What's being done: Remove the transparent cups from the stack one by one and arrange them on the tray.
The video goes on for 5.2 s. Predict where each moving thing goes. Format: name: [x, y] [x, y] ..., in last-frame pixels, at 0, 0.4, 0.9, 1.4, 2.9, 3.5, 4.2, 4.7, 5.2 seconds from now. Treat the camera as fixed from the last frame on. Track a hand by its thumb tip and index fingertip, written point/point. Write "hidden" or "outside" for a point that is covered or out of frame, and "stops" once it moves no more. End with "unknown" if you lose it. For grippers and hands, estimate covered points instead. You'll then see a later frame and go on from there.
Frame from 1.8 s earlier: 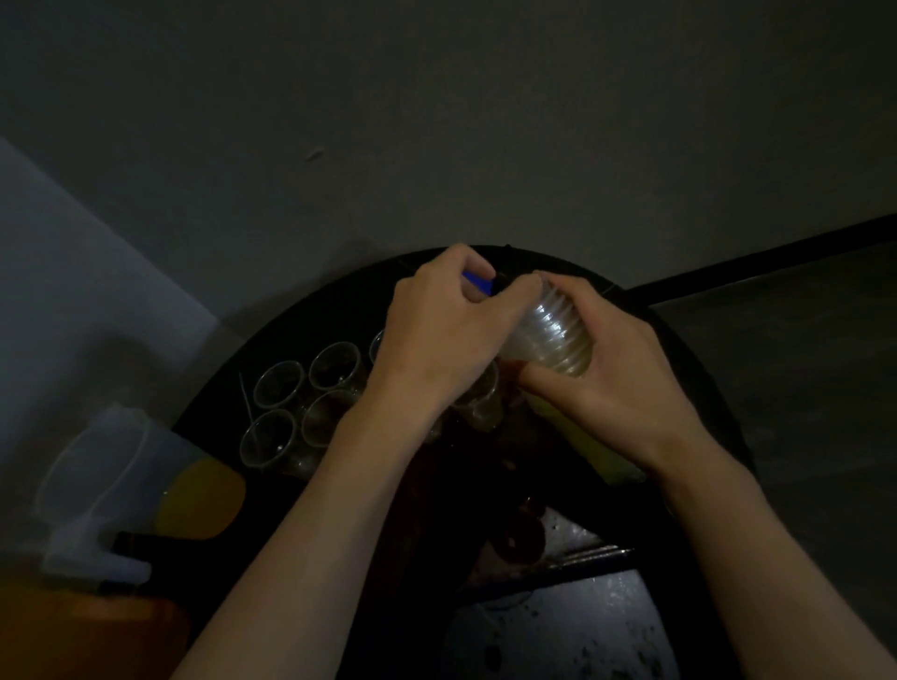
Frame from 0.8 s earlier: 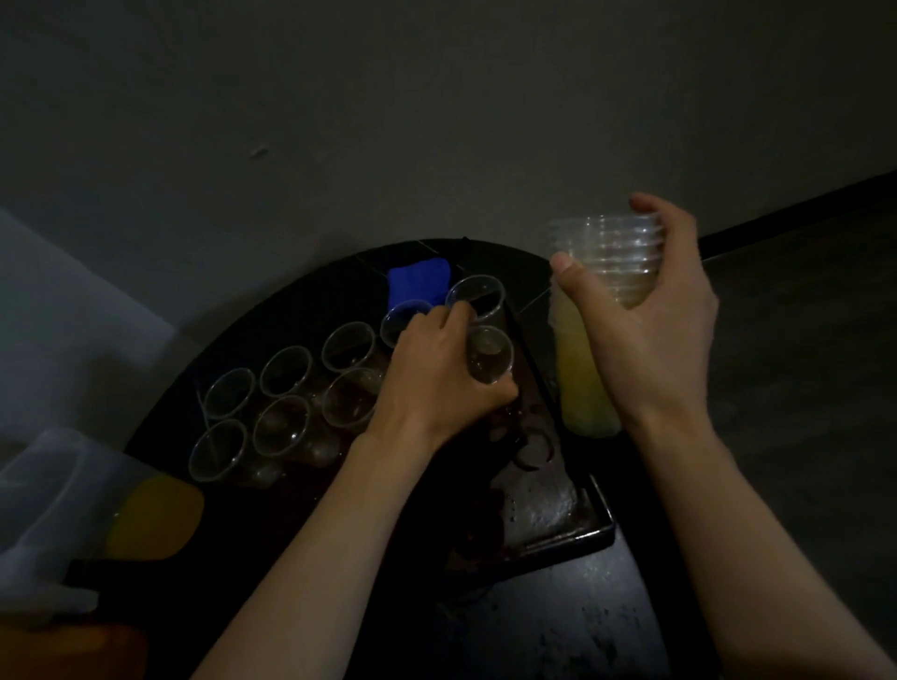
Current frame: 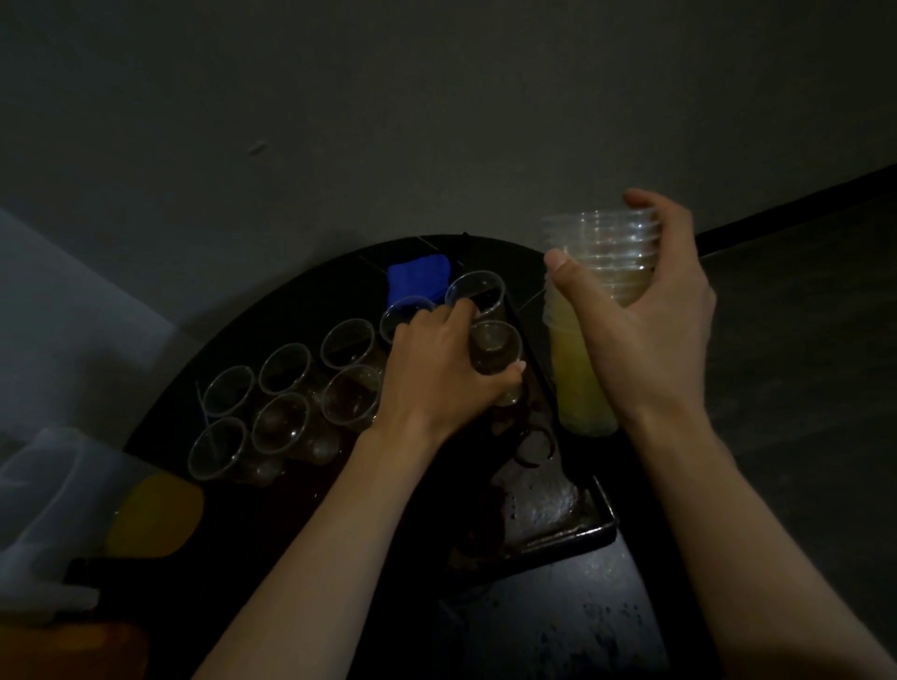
stack of transparent plastic cups: [594, 317] [584, 322] [446, 378] [248, 488] [225, 537] [252, 513] [290, 484] stops
transparent plastic cup: [496, 358] [496, 357] [483, 361] [471, 364] stops
transparent plastic cup: hidden hidden hidden hidden hidden [37, 527] [172, 545] [186, 536] [179, 538]
left hand: [522, 362]/[486, 328] [525, 359]/[480, 327] [354, 275]/[391, 304] [190, 444]/[189, 422] [169, 495]/[155, 482] [15, 490]/outside [236, 536]/[180, 497] [239, 525]/[188, 490] [236, 532]/[197, 493]
right hand: [554, 251]/[628, 187] [542, 257]/[620, 186] [379, 360]/[420, 278] [185, 532]/[230, 385] [161, 593]/[211, 452] [192, 562]/[244, 438] [222, 490]/[291, 388] stops

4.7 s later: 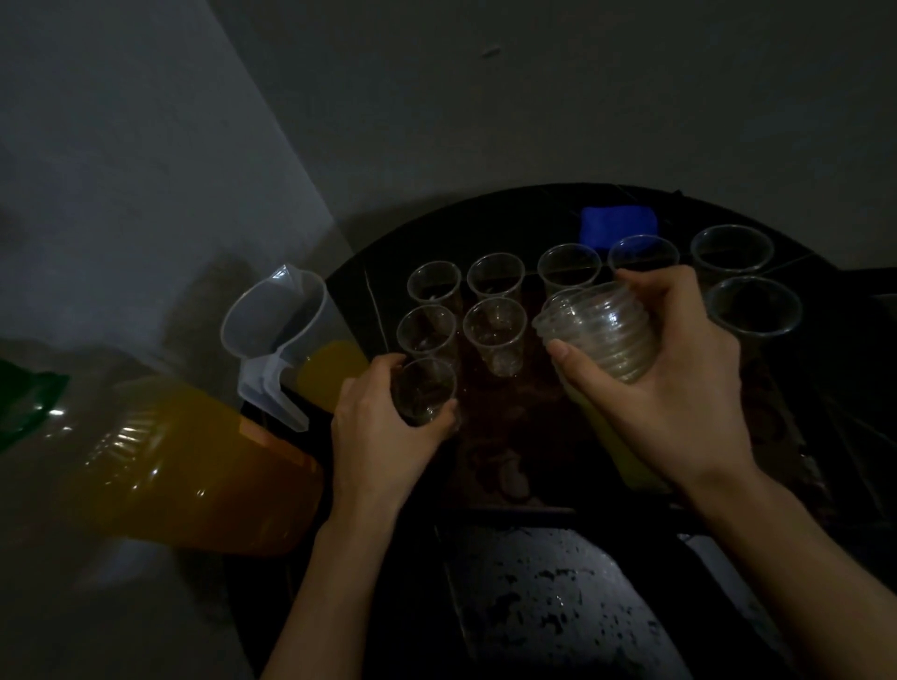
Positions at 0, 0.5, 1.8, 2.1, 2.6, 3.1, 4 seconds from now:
stack of transparent plastic cups: [610, 369] [610, 368] [585, 371] [635, 354] [647, 350] stops
transparent plastic cup: [428, 394] [427, 393] [514, 358] stops
transparent plastic cup: hidden hidden [463, 304] [478, 336] [501, 377] [504, 383] [506, 385]
left hand: [457, 402]/[419, 357] [462, 406]/[427, 361] [433, 281]/[393, 262] [495, 344]/[443, 291] [533, 398]/[482, 336] [531, 399]/[479, 344] [532, 395]/[491, 343]
right hand: [556, 349]/[615, 277] [554, 348]/[614, 278] [532, 391]/[571, 298] [579, 347]/[628, 275] [594, 340]/[641, 267] stops

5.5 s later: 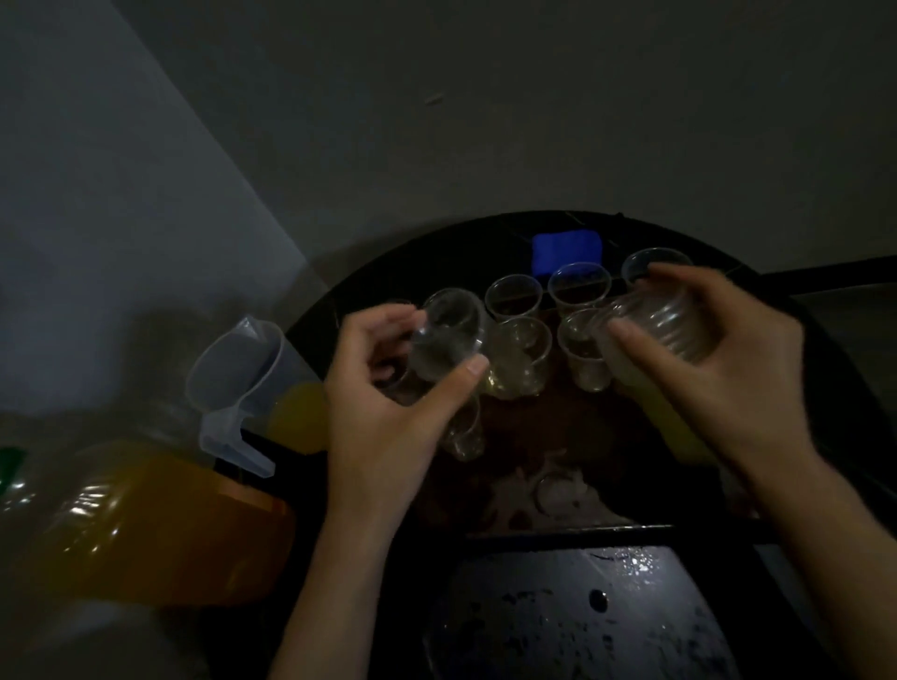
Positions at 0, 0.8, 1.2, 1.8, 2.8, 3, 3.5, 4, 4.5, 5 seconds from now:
stack of transparent plastic cups: [664, 358] [695, 355] [694, 356] [663, 364] [604, 378] [607, 383] [728, 337] [789, 318] stops
transparent plastic cup: [474, 345] [531, 406] [529, 407] [561, 414] stops
transparent plastic cup: hidden hidden hidden hidden hidden [572, 364] [547, 323] [634, 397] [623, 405] [618, 403]
left hand: [485, 361]/[426, 312] [570, 430]/[513, 370] [563, 433]/[509, 376] [590, 394]/[557, 341] [588, 345]/[566, 334] [596, 360]/[563, 331] [537, 307]/[475, 268] [674, 421]/[629, 357] [657, 432]/[616, 363] [655, 437]/[608, 364]
right hand: [613, 329]/[647, 266] [653, 306]/[680, 251] [652, 305]/[677, 254] [631, 309]/[644, 254] [562, 391]/[570, 299] [563, 402]/[567, 303] [707, 296]/[714, 230] [827, 234]/[810, 202] [842, 220]/[832, 198] [833, 221]/[824, 202]

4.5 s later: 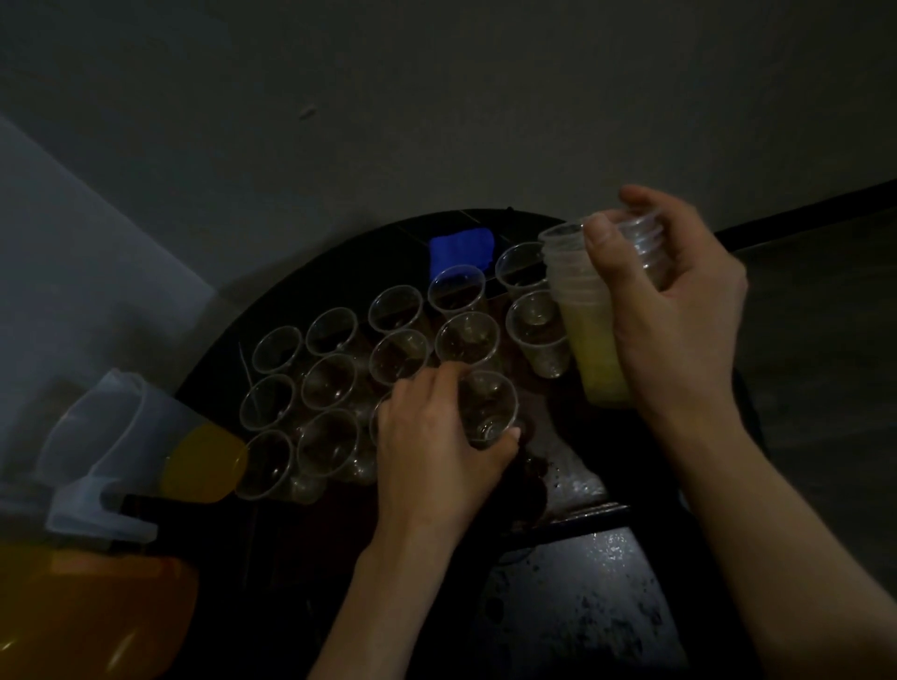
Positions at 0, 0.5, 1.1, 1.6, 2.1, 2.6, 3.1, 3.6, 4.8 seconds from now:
stack of transparent plastic cups: [603, 306] [599, 308] [558, 315] [564, 306] [571, 301] [637, 291] [743, 265] [735, 268] [496, 342]
transparent plastic cup: hidden hidden hidden hidden hidden [459, 208] [569, 376] [569, 392] hidden
left hand: [523, 431]/[477, 368] [522, 437]/[472, 370] [531, 234]/[529, 280] [558, 242]/[497, 229] [563, 237]/[496, 229] [424, 110]/[375, 138] [613, 393]/[569, 330] [613, 408]/[563, 350] [484, 320]/[460, 274]
right hand: [600, 216]/[620, 188] [594, 217]/[615, 191] [504, 287]/[557, 229] [501, 312]/[552, 243] [513, 317]/[557, 237] [584, 274]/[636, 211] [847, 141]/[850, 182] [835, 144]/[838, 180] [497, 243]/[509, 240]

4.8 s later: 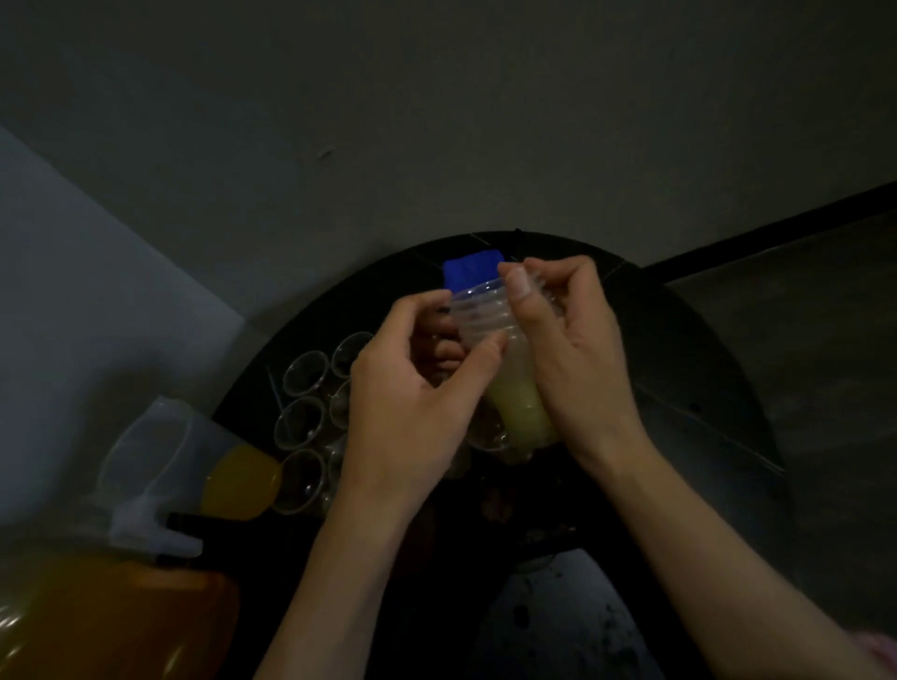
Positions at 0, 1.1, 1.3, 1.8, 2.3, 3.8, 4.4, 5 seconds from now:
stack of transparent plastic cups: [510, 359] [275, 536] [305, 502] [345, 450] [347, 454] [351, 455] [321, 487] [327, 485]
transparent plastic cup: hidden [168, 550] [99, 537] [202, 559] [236, 569] [251, 573] hidden hidden
left hand: [499, 339]/[475, 299] [225, 475]/[218, 518] [97, 493]/[138, 485] [271, 562]/[196, 472] [297, 575]/[239, 494] [317, 571]/[265, 516] [290, 463]/[296, 452] [310, 459]/[287, 453]
right hand: [507, 273]/[518, 268] [232, 576]/[265, 481] [267, 535]/[299, 438] [319, 426]/[355, 373] [320, 425]/[356, 376] [323, 425]/[360, 377] [275, 510]/[300, 431] [290, 513]/[306, 427]

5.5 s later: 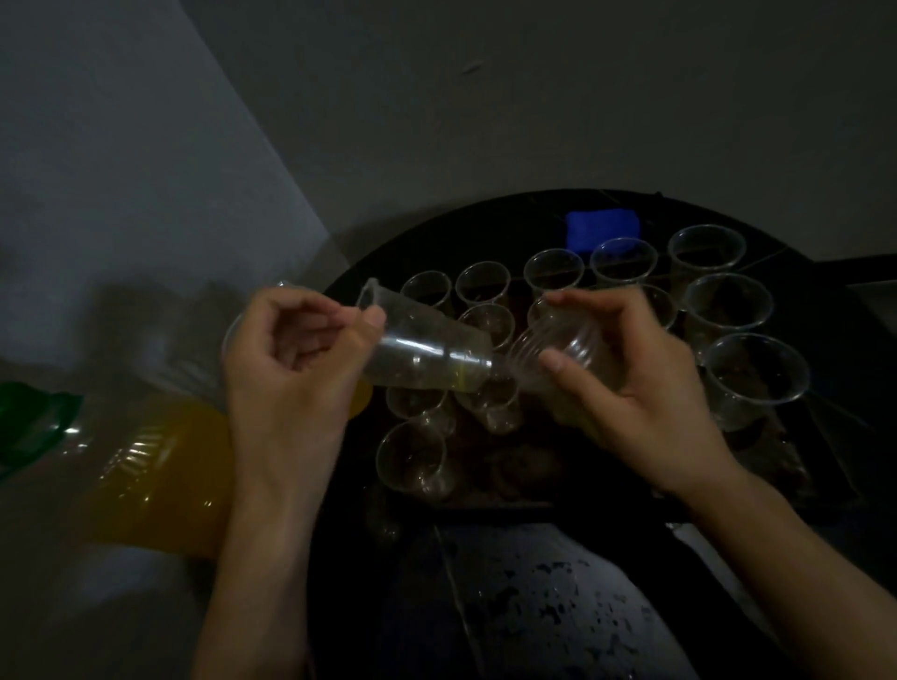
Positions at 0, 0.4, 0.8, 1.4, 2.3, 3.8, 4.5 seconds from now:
stack of transparent plastic cups: [568, 367] [624, 336] [618, 340] [618, 342] [606, 345] [685, 355] [763, 322]
transparent plastic cup: [423, 344] [485, 443] [494, 450] [495, 450] [500, 455] [500, 455] hidden
transparent plastic cup: hidden hidden hidden hidden hidden [527, 316] [596, 435]
left hand: [389, 309]/[352, 305] [535, 470]/[487, 406] [536, 477]/[494, 409] [537, 479]/[495, 405] [501, 366]/[494, 356] [502, 261]/[464, 252] [654, 467]/[590, 368]
right hand: [556, 353]/[564, 289] [626, 287]/[645, 250] [616, 290]/[633, 254] [617, 291]/[635, 255] [591, 324]/[623, 273] [635, 383]/[667, 293] [752, 292]/[791, 241]

